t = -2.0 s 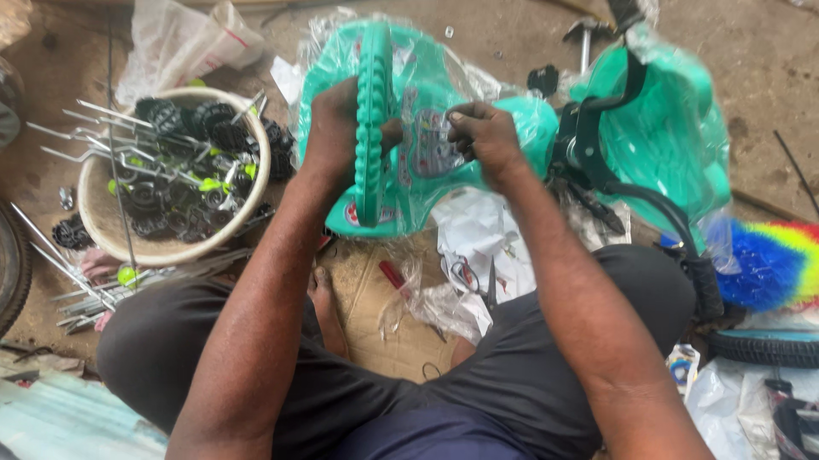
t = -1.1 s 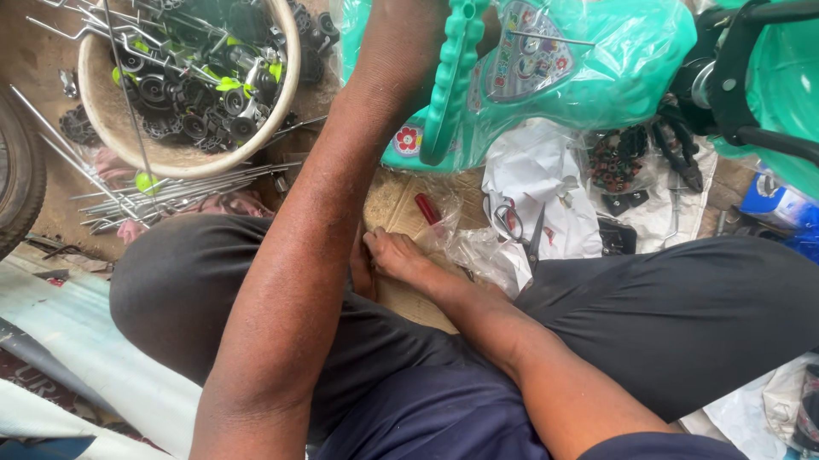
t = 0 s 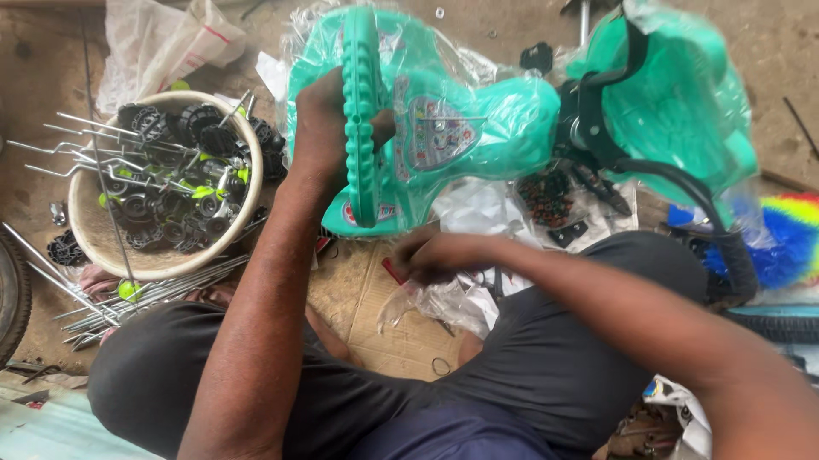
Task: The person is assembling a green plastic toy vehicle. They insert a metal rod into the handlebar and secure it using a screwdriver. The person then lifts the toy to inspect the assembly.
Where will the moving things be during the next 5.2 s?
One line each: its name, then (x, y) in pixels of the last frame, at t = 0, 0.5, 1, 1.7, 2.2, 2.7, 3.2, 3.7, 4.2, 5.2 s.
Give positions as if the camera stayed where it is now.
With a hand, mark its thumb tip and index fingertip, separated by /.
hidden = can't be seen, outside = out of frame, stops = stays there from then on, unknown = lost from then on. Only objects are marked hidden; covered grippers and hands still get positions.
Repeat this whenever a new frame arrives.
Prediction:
green ridged plastic backrest: (360, 118) (358, 110) (361, 109) (369, 107) (370, 113) (379, 116) (374, 109) (363, 110) (369, 119) (362, 114)
long silver bolt: (458, 119) (451, 104) (440, 80) (438, 69) (408, 69) (412, 76) (407, 68) (411, 71) (409, 76) (407, 90)
left hand: (386, 114)/(368, 101) (388, 109)/(374, 91) (396, 109)/(377, 92) (403, 108)/(385, 96) (400, 113)/(386, 94) (398, 113)/(382, 100) (399, 104)/(383, 96) (393, 107)/(373, 101) (393, 112)/(376, 107) (394, 114)/(378, 105)
right hand: (412, 275)/(410, 277) (452, 113)/(456, 104) (430, 103)/(440, 102) (426, 83)/(433, 90) (399, 89)/(408, 94) (403, 87)/(404, 93) (411, 82)/(405, 79) (418, 94)/(416, 92) (410, 77)/(409, 86) (407, 101)/(410, 109)

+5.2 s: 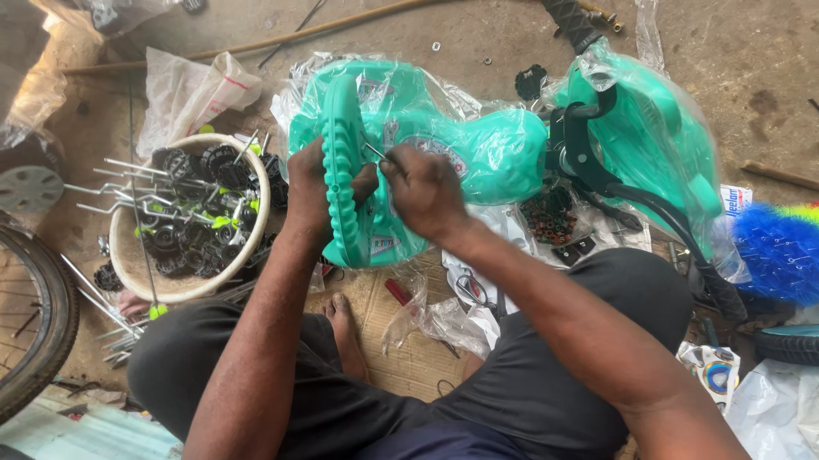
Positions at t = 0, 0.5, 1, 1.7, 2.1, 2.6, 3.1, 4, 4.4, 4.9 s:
long silver bolt: (377, 152) (389, 147) (395, 232) (402, 343) stops
thin dark screw: hidden hidden hidden (412, 144) (380, 145) (371, 147) (374, 145) stops
right hand: (386, 154)/(391, 160) (404, 153)/(408, 152) (447, 147)/(458, 161) (415, 151)/(402, 144) (389, 153)/(384, 145) (383, 148)/(374, 145) (385, 144)/(380, 147) (381, 125)/(375, 131) (397, 146)/(394, 131) (386, 120)/(380, 122)

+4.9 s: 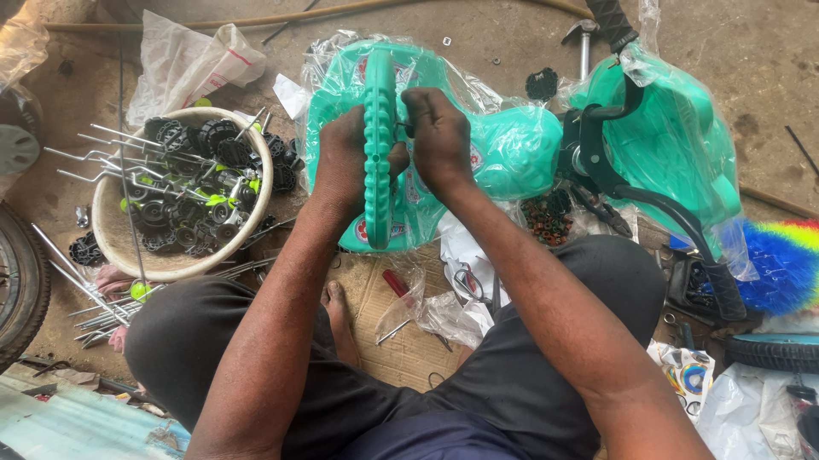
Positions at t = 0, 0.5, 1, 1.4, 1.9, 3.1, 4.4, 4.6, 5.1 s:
left hand: (401, 148)/(392, 129) (401, 148)/(385, 135) (398, 147)/(382, 135) (398, 147)/(384, 132) (398, 147)/(388, 131) (402, 140)/(379, 141) stops
right hand: (412, 97)/(404, 100) (416, 123)/(417, 101) (417, 118)/(416, 97) (416, 108)/(410, 95) (408, 100)/(400, 101) (414, 117)/(412, 118) (422, 107)/(416, 116) (411, 107)/(410, 95) (413, 106)/(408, 100)

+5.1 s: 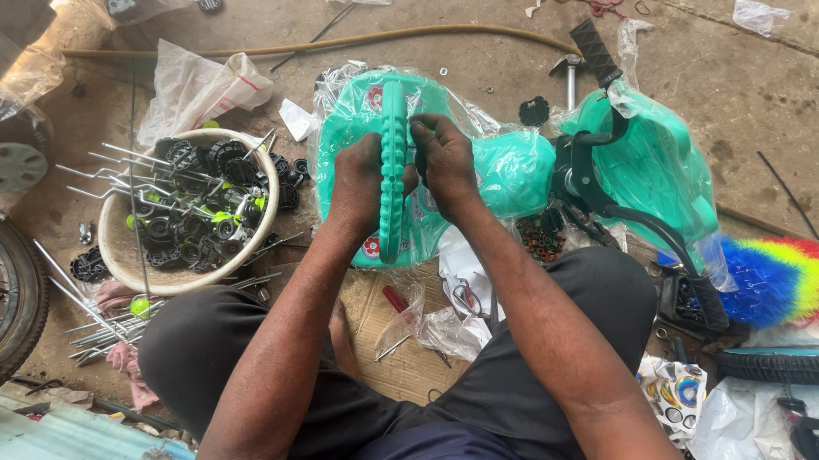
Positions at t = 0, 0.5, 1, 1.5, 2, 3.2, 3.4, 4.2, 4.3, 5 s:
left hand: (409, 167)/(390, 164) (408, 166)/(387, 163) (407, 165)/(388, 163) (416, 170)/(388, 160) (421, 173)/(393, 158) (424, 181)/(404, 147) (422, 176)/(408, 148) (418, 179)/(406, 155) stops
right hand: (419, 133)/(413, 127) (426, 130)/(418, 126) (419, 148)/(426, 114) (419, 140)/(414, 122) (414, 125)/(406, 122) (417, 124)/(413, 117) (421, 145)/(421, 130) (417, 134)/(413, 116) (417, 129)/(410, 119) (422, 137)/(413, 124)

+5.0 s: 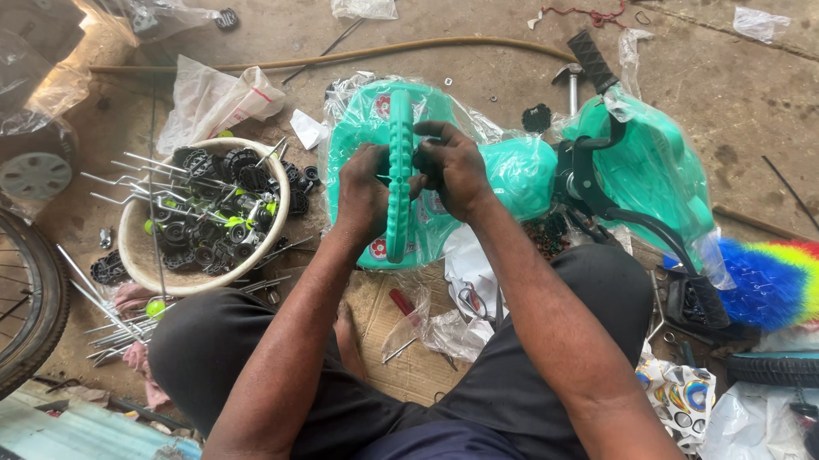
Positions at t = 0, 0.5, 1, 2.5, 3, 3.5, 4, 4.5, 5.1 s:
right hand: (424, 145)/(415, 133) (426, 138)/(415, 139) (421, 154)/(417, 164) (414, 152)/(409, 165) (411, 157)/(417, 156) (417, 145)/(409, 158) (417, 146)/(410, 161) (420, 160)/(427, 154) (414, 163)/(417, 159)

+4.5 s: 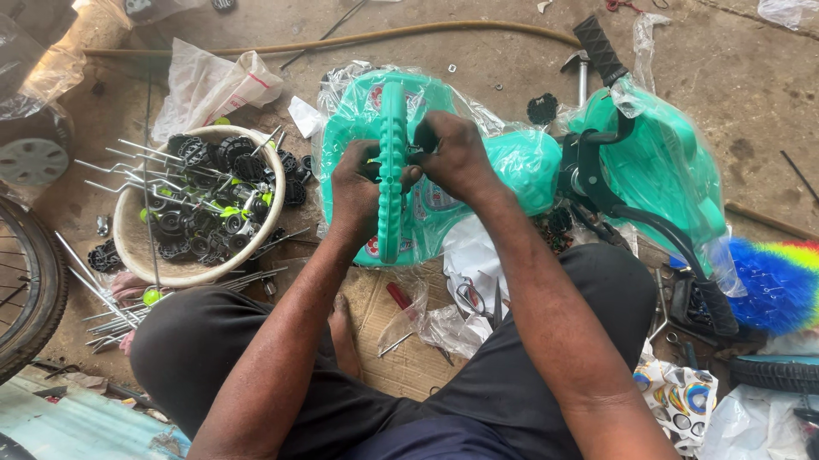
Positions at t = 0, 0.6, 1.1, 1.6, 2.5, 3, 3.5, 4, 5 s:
right hand: (418, 150)/(426, 143) (412, 152)/(415, 148) (412, 145)/(409, 161) (420, 138)/(414, 144) (433, 129)/(422, 138) (414, 127)/(408, 115) (415, 134)/(413, 120) (417, 141)/(420, 123) (416, 122)/(405, 131)

